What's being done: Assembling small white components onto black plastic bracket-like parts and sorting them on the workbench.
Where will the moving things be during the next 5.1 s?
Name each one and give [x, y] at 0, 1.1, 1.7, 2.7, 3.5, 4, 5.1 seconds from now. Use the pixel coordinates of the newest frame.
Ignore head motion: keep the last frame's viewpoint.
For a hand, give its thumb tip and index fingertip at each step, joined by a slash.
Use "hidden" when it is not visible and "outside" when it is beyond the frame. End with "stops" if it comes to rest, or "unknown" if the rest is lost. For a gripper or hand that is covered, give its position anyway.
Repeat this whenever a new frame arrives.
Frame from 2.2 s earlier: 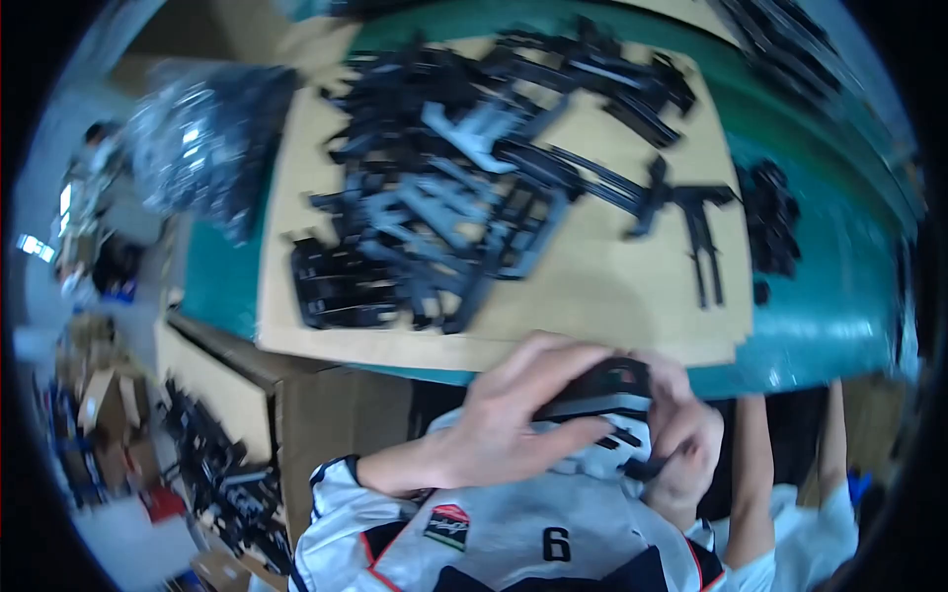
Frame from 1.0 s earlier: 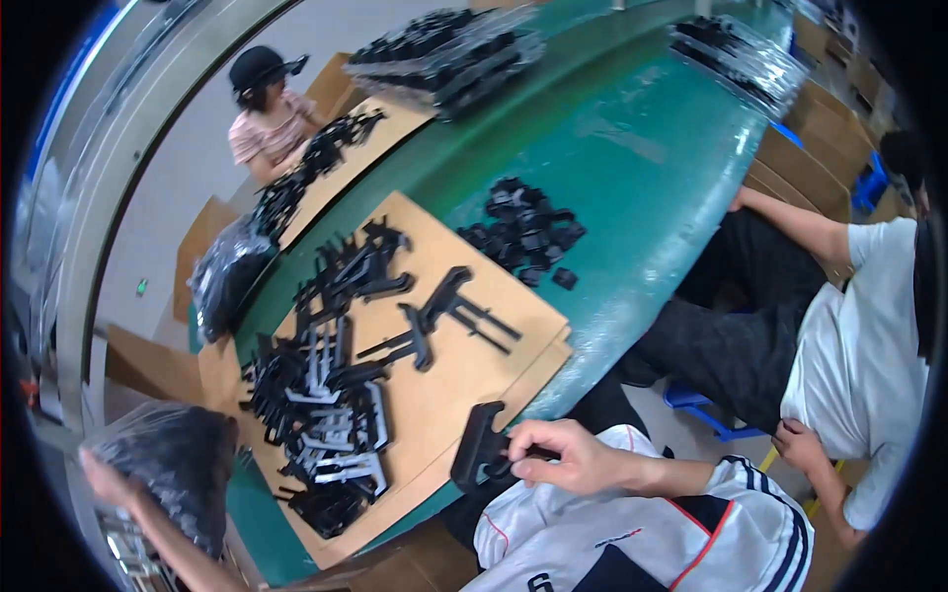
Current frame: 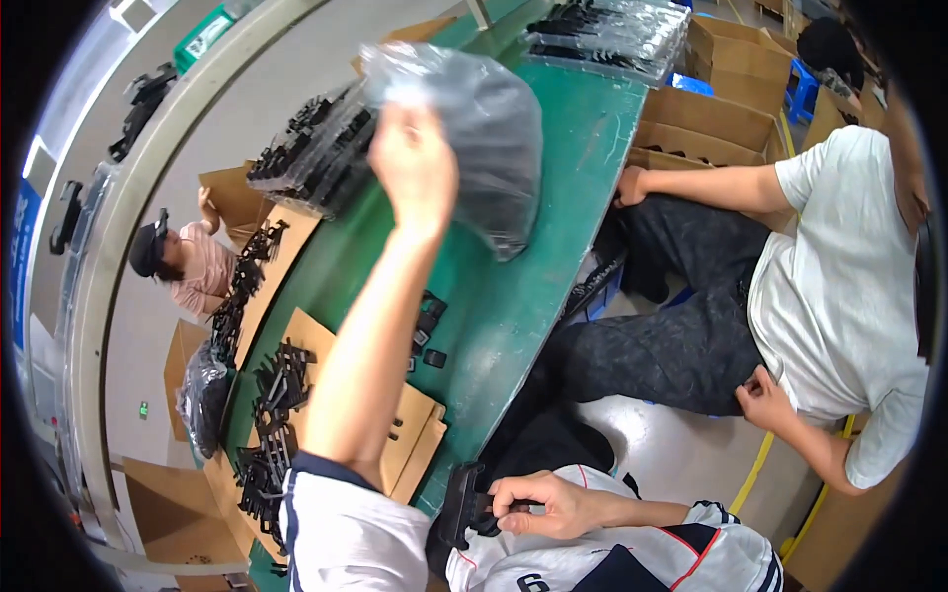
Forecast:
clear plastic bag of black parts: [471, 141] [481, 148] [478, 159] stops
black T-shaped plastic bracket: [468, 506] [472, 481] [443, 534] [342, 554] [373, 534] [400, 551] [406, 549]
small black plastic end cap: hidden hidden hidden hidden [402, 513] [408, 531] [417, 534]
left hand: [423, 118]/[429, 123] [553, 238]/[521, 174] [494, 367]/[500, 300] [335, 582]/[341, 548] [386, 546]/[354, 516] [418, 561]/[386, 534] [425, 559]/[398, 531]
right hand: [501, 524]/[507, 520] [505, 493]/[510, 493] [474, 539]/[479, 539] [382, 573]/[391, 569] [410, 528]/[403, 521] [414, 534]/[401, 518] [420, 536]/[411, 510]

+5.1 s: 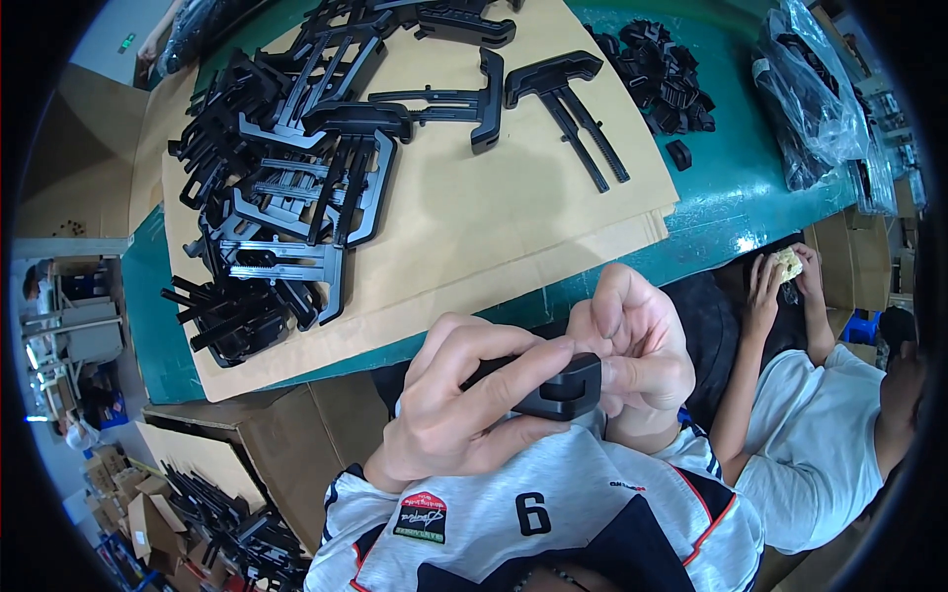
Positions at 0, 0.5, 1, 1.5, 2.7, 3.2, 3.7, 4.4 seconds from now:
black T-shaped plastic bracket: [542, 385] [548, 380] [541, 373] [555, 380] [545, 387] [533, 361] [533, 359] [485, 330]
small black plastic end cap: [587, 370] [588, 361] [589, 353] [597, 358] [596, 379] [584, 353] [599, 347] hidden
left hand: [570, 417]/[572, 351] [570, 408]/[568, 345] [563, 403]/[573, 346] [570, 400]/[577, 341] [560, 403]/[540, 341] [560, 382]/[530, 314] [562, 402]/[482, 290] [459, 318]/[417, 230]
right hand: [598, 378]/[599, 322] [591, 356]/[577, 313] [600, 358]/[575, 303] [615, 358]/[565, 285] [608, 367]/[576, 301] [611, 342]/[571, 291] [625, 323]/[573, 272] [520, 416]/[519, 373]

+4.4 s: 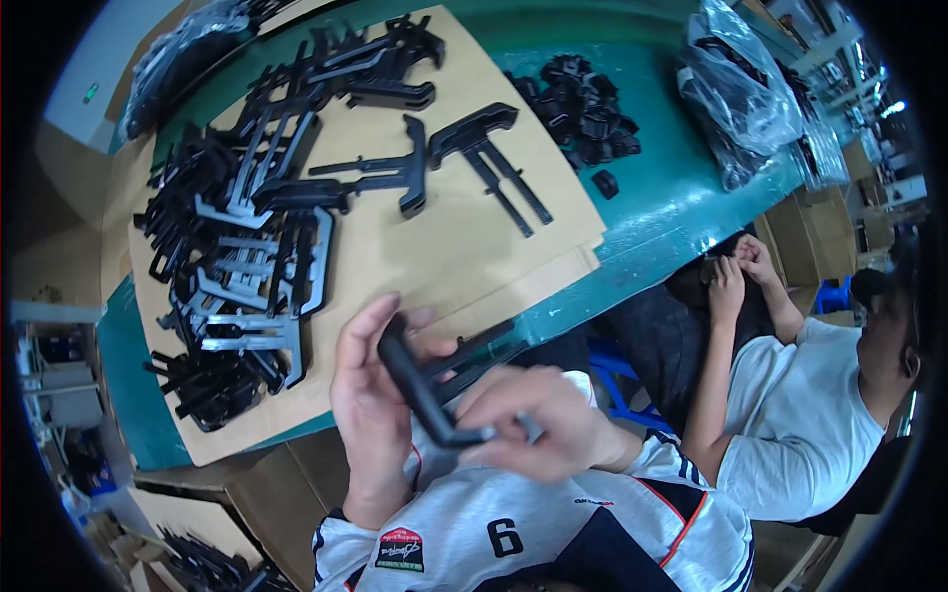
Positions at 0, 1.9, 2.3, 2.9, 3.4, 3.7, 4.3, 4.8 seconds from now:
black T-shaped plastic bracket: [432, 379] [462, 448] [466, 441] [495, 426] [499, 427] [508, 424] [504, 394] [508, 389]
small black plastic end cap: [606, 184] [499, 394] [525, 405] [520, 408] [523, 410] [531, 406] [536, 387] [539, 376]
left hand: [407, 371]/[363, 295] [474, 498]/[491, 418] [502, 484]/[500, 411] [517, 447]/[522, 387] [517, 448]/[523, 389] [531, 444]/[530, 387] unknown
right hand: [477, 452]/[468, 414] [520, 419]/[512, 380] [548, 415]/[552, 369] [527, 423]/[527, 357] [533, 421]/[530, 352] [540, 413]/[537, 347] [560, 388]/[553, 358] [563, 370]/[551, 330]

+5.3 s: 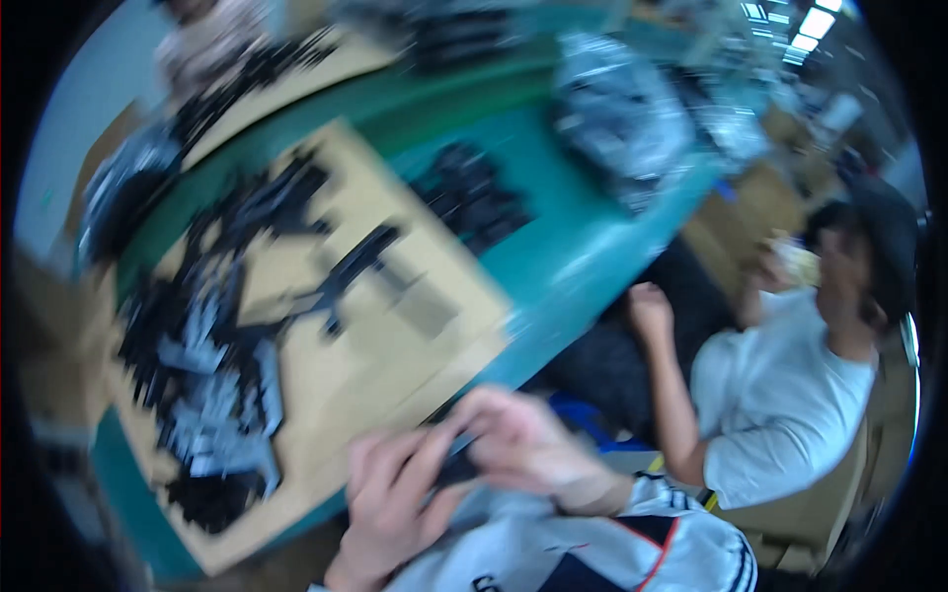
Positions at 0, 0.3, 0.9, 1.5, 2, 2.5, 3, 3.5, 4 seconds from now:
black T-shaped plastic bracket: [456, 465] [442, 469] [458, 491] [474, 486] [475, 480] [473, 481] [473, 489] [460, 485] [449, 459]
small black plastic end cap: [458, 449] [456, 447] [474, 466] [492, 456] [496, 449] [496, 449] [495, 459] [486, 456] [480, 428]
left hand: [467, 483]/[448, 433] [455, 469]/[448, 425] [480, 503]/[450, 456] [490, 493]/[471, 453] [490, 482]/[473, 443] [493, 484]/[474, 452] [491, 486]/[474, 456] [488, 486]/[467, 452] [474, 472]/[440, 435]
right hand: [468, 448]/[454, 425] [467, 450]/[449, 421] [477, 483]/[443, 430] [513, 470]/[472, 420] [509, 455]/[460, 418] [512, 461]/[474, 411] [525, 463]/[459, 423] [507, 458]/[470, 414] [510, 425]/[499, 384]

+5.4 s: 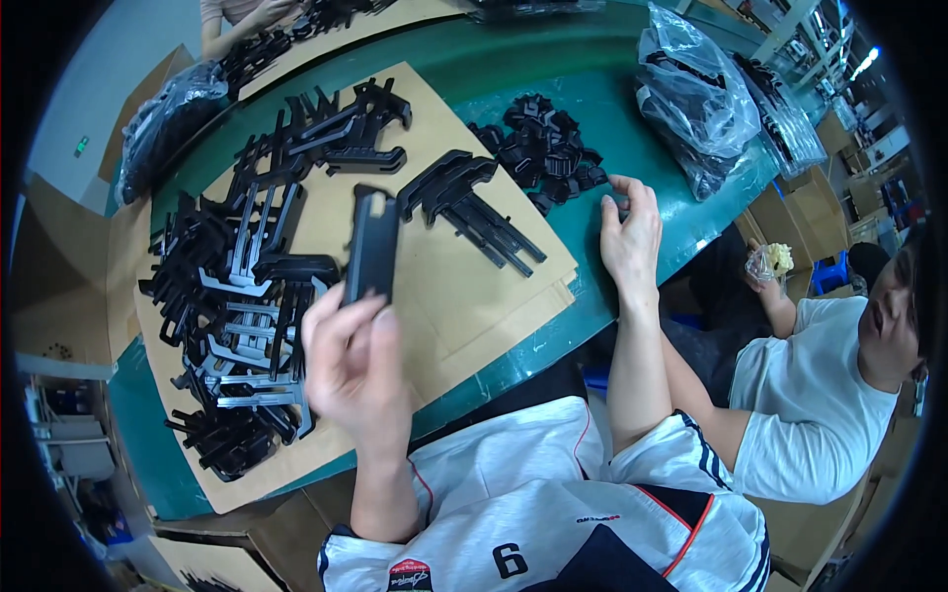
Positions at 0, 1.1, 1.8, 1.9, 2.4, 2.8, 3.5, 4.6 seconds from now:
black T-shaped plastic bracket: [372, 255] [493, 406] [453, 452] [467, 479] [469, 486] [481, 438] [499, 422] [501, 450]
small black plastic end cap: [618, 204] hidden [521, 396] [510, 408] [488, 421] [535, 393] [522, 398] [533, 428]
left hand: [392, 318]/[377, 300] [426, 449]/[421, 388] [480, 480]/[447, 410] [490, 503]/[476, 431] [478, 521]/[489, 454] [497, 476]/[486, 407] [511, 444]/[504, 385] [514, 458]/[515, 411]
right hand: [603, 203]/[608, 184] [561, 402]/[554, 379] [529, 419]/[517, 380] [525, 427]/[508, 379] [511, 421]/[502, 391] [522, 416]/[524, 383] [529, 411]/[545, 369] [540, 428]/[523, 389]

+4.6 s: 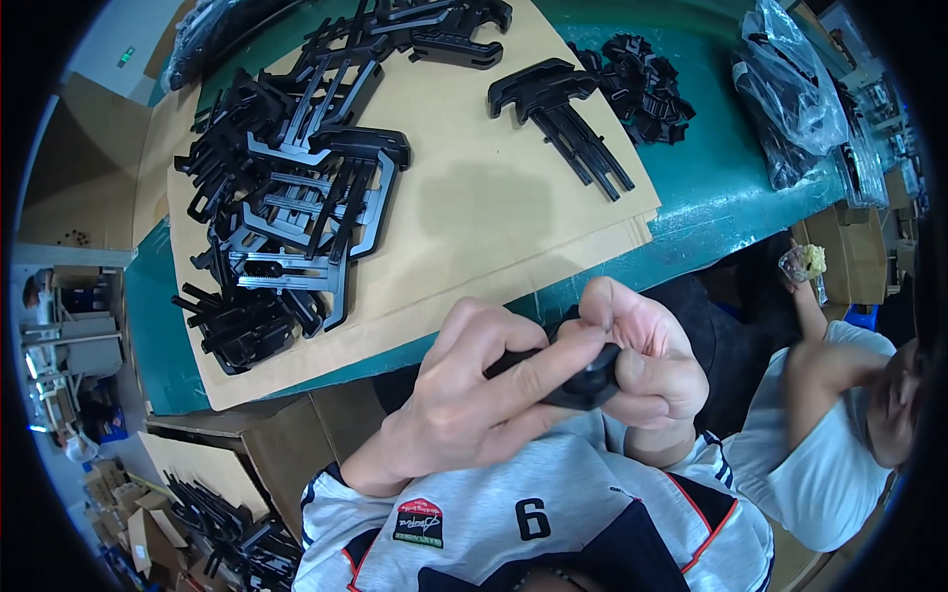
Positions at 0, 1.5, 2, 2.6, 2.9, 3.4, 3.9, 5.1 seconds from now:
black T-shaped plastic bracket: [563, 379] [555, 344] [558, 355] [564, 362] [540, 284] [480, 296] [532, 334] [503, 388]
small black plastic end cap: [604, 360] [587, 309] [589, 327] [601, 339] hidden hidden hidden hidden
small black plastic end cap: hidden hidden hidden hidden hidden [683, 136] [648, 219] [556, 336]
left hand: [567, 393]/[590, 335] [556, 365]/[557, 304] [560, 365]/[564, 309] [565, 371]/[561, 302] [504, 318]/[471, 226] [418, 286]/[422, 235] [488, 339]/[507, 266] [507, 419]/[541, 347]
right hand: [614, 360]/[601, 314] [594, 328]/[582, 274] [612, 335]/[560, 273] [617, 360]/[590, 286] [552, 372]/[556, 348] [688, 146]/[701, 131] [662, 229]/[676, 186] [565, 370]/[582, 329]

